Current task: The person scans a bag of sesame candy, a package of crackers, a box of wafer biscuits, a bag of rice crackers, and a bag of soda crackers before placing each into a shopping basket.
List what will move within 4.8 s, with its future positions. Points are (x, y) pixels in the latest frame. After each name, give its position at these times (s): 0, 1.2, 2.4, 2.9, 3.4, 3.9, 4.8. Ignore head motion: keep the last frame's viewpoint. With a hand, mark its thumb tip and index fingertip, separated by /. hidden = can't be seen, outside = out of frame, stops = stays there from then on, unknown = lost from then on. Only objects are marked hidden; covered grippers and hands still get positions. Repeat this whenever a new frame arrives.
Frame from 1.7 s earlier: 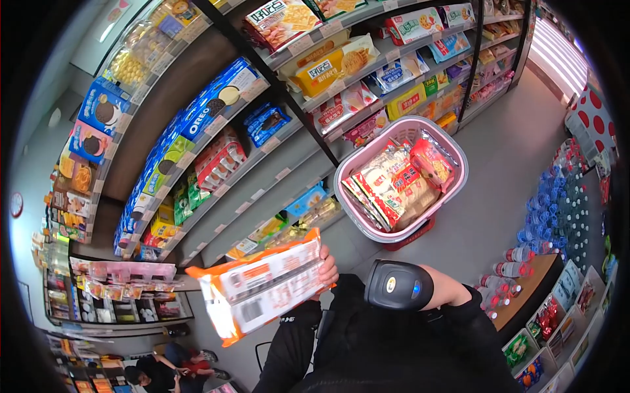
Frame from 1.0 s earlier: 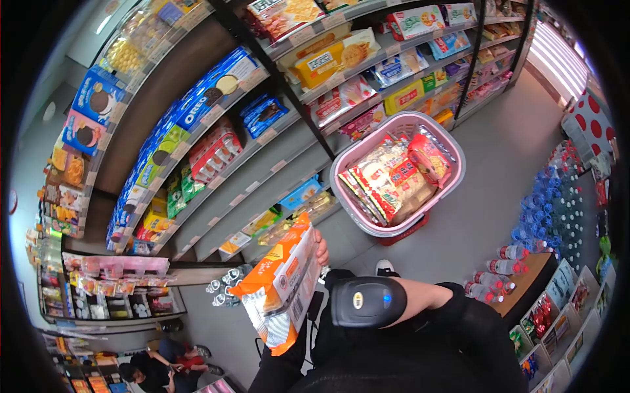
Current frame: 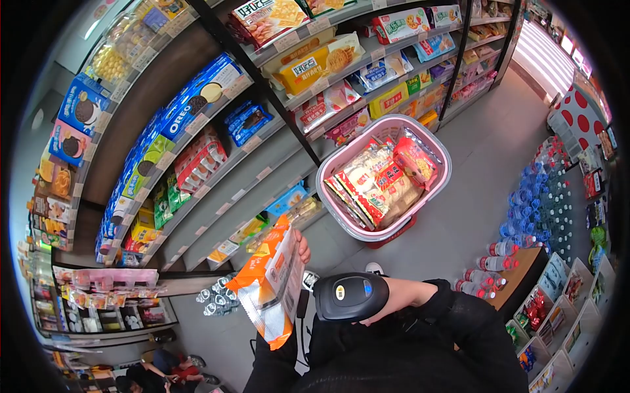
black handheld barcode scanner: (350, 297) (432, 210) (414, 208) (378, 248) (258, 301) (207, 323) (184, 254)
orange and white wafer biscuit pack: (271, 282) (371, 198) (378, 203) stops
left hand: (275, 244)/(297, 239) (345, 202)/(342, 197) (331, 244)/(330, 238) (293, 267)/(299, 260) (217, 314)/(222, 308) (204, 335)/(208, 330) (179, 289)/(184, 285)
right hand: (365, 326)/(346, 307) (425, 228)/(426, 213) (409, 226)/(407, 213) (373, 278)/(371, 249) (260, 324)/(258, 299) (210, 339)/(207, 320) (185, 268)/(185, 254)

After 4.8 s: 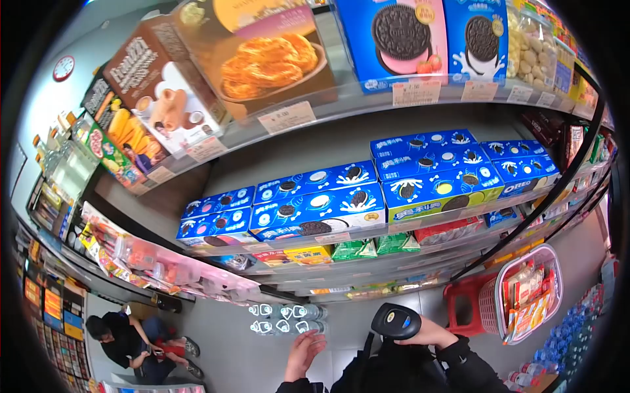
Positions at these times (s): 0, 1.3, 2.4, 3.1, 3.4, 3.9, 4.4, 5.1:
black handheld barcode scanner: (396, 321) (479, 363) (545, 323) (550, 328) (547, 324) (496, 336) (398, 374) outside
orange and white wafer biscuit pack: (529, 317) (529, 317) (531, 314) (518, 312) (503, 320) (425, 327) (349, 342) (290, 345)
left hand: (311, 338)/(315, 332) (358, 327)/(362, 324) (523, 317)/(519, 312) (508, 312)/(504, 307) (485, 314)/(483, 307) (388, 317)/(392, 312) (319, 320)/(335, 322) (324, 321)/(333, 328)
right hand: (396, 342)/(391, 320) (463, 378)/(478, 357) (539, 328)/(541, 323) (543, 331)/(546, 324) (538, 337)/(542, 323) (481, 356)/(493, 327) (378, 392)/(377, 361) outside/(349, 387)

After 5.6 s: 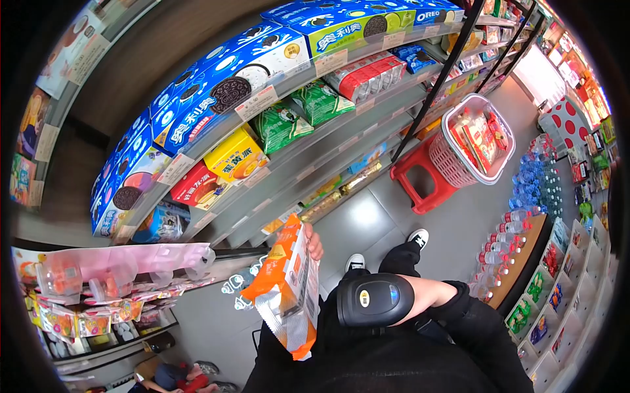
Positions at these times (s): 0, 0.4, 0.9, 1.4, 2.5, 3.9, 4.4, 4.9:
black handheld barcode scanner: (374, 300) (375, 294) (395, 249) (371, 196) (314, 173) (320, 211) (412, 240) (491, 227)
orange and white wafer biscuit pack: (288, 286) (293, 287) (308, 249) (293, 228) (243, 208) stops
left hand: (286, 234)/(308, 237) (287, 235)/(306, 237) (263, 243)/(277, 240) (249, 244)/(255, 235) (235, 208)/(233, 206) (291, 277)/(283, 266) (309, 273)/(304, 261) (359, 245)/(353, 234)
right hand: (388, 329)/(362, 296) (386, 323)/(363, 292) (391, 283)/(377, 242) (373, 223)/(363, 201) (325, 186)/(308, 173) (347, 223)/(320, 209) (422, 265)/(418, 242) (493, 247)/(492, 230)

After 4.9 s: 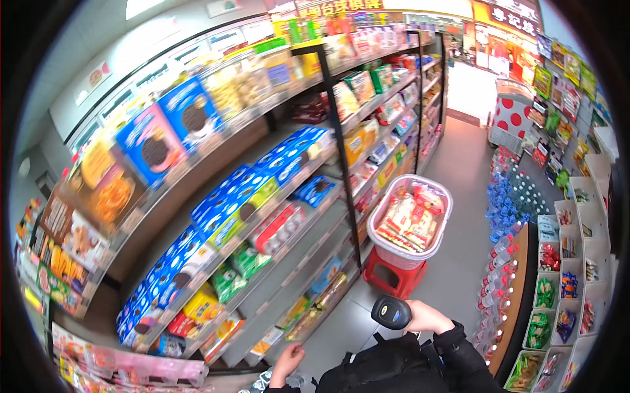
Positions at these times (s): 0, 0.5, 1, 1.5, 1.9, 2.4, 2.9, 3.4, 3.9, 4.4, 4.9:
black handheld barcode scanner: (391, 312) (478, 257) (472, 259) (448, 223) (445, 210) (444, 189) (439, 189) (441, 189) (414, 240) (410, 247) (417, 243)
red soda cracker bag: (428, 199) (428, 199) (428, 199) (428, 199) (428, 199) (428, 199) (421, 199) (418, 207) (385, 262) (385, 271) (384, 262)
left hand: (304, 351)/(300, 344) (402, 290)/(398, 286) (410, 282)/(407, 279) (382, 259)/(380, 257) (387, 237)/(386, 235) (426, 203)/(422, 207) (428, 198)/(421, 206) (414, 210)/(410, 210) (381, 263)/(377, 265) (379, 273)/(376, 274) (375, 262)/(373, 260)
right hand: (397, 327)/(395, 313) (478, 270)/(477, 260) (473, 270)/(471, 261) (450, 234)/(448, 226) (445, 220)/(444, 213) (447, 197)/(443, 192) (444, 197)/(438, 196) (445, 199)/(439, 194) (418, 248)/(406, 246) (412, 256)/(402, 252) (420, 253)/(407, 246)

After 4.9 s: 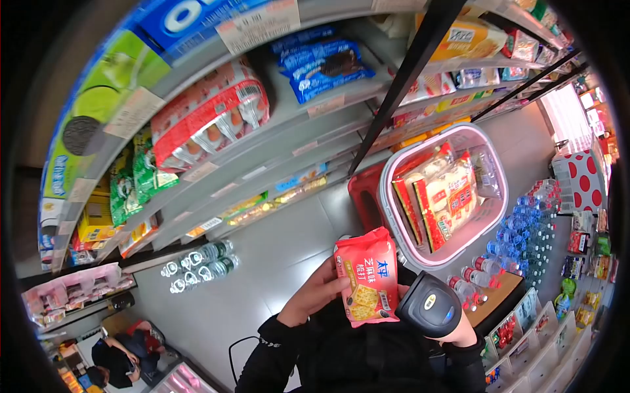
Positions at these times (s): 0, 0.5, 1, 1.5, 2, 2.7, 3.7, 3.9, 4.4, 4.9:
black handheld barcode scanner: (429, 306) (453, 345) (457, 379) (438, 390) (413, 390) (321, 372) (223, 310) (227, 289) (223, 267) (239, 279)
red soda cracker bag: (367, 277) (354, 322) (399, 367) (383, 371) (346, 379) (278, 310) (202, 291) (195, 278) (194, 238) (193, 262)
left hand: (350, 282)/(354, 254) (362, 300)/(392, 292) (417, 361)/(433, 352) (398, 356)/(415, 355) (359, 364)/(377, 359) (233, 291)/(269, 288) (175, 294)/(188, 279) (171, 286)/(181, 268) (176, 254)/(180, 240) (178, 281)/(179, 258)
right hand: (418, 331)/(416, 289) (443, 371)/(439, 330) (454, 392)/(457, 371) outside/(439, 391) outside/(405, 388) outside/(311, 362) (227, 343)/(221, 299) (230, 324)/(226, 279) (226, 299)/(221, 263) (235, 311)/(238, 271)

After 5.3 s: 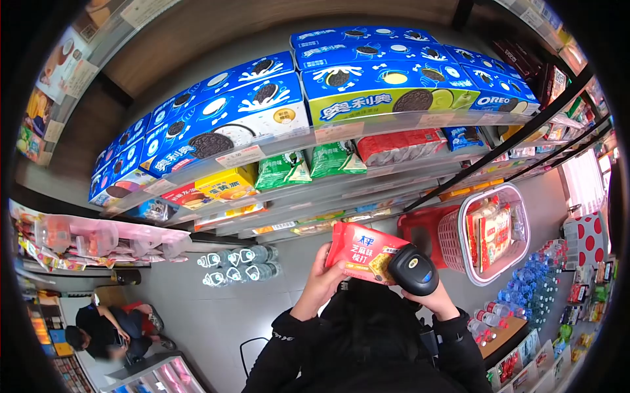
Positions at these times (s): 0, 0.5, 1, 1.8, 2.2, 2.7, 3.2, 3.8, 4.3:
black handheld barcode scanner: (413, 270) (410, 241) (432, 251) (432, 311) (467, 319) (525, 325) (533, 333) (555, 290) (556, 273)
red soda cracker bag: (366, 253) (338, 200) (335, 190) (333, 184) stops
left hand: (343, 263)/(338, 241) (313, 211)/(315, 203) (304, 181)/(306, 179) (334, 255)/(334, 246) (363, 279)/(365, 271) (479, 294)/(477, 289) (510, 283)/(510, 279) (524, 227)/(521, 227) (515, 216)/(509, 211)
right hand: (402, 294)/(409, 260) (405, 265)/(405, 234) (426, 274)/(429, 242) (427, 335)/(432, 307) (456, 342)/(464, 317) (518, 339)/(525, 321) (526, 342)/(532, 330) (552, 298)/(554, 286) (554, 281)/(555, 268)

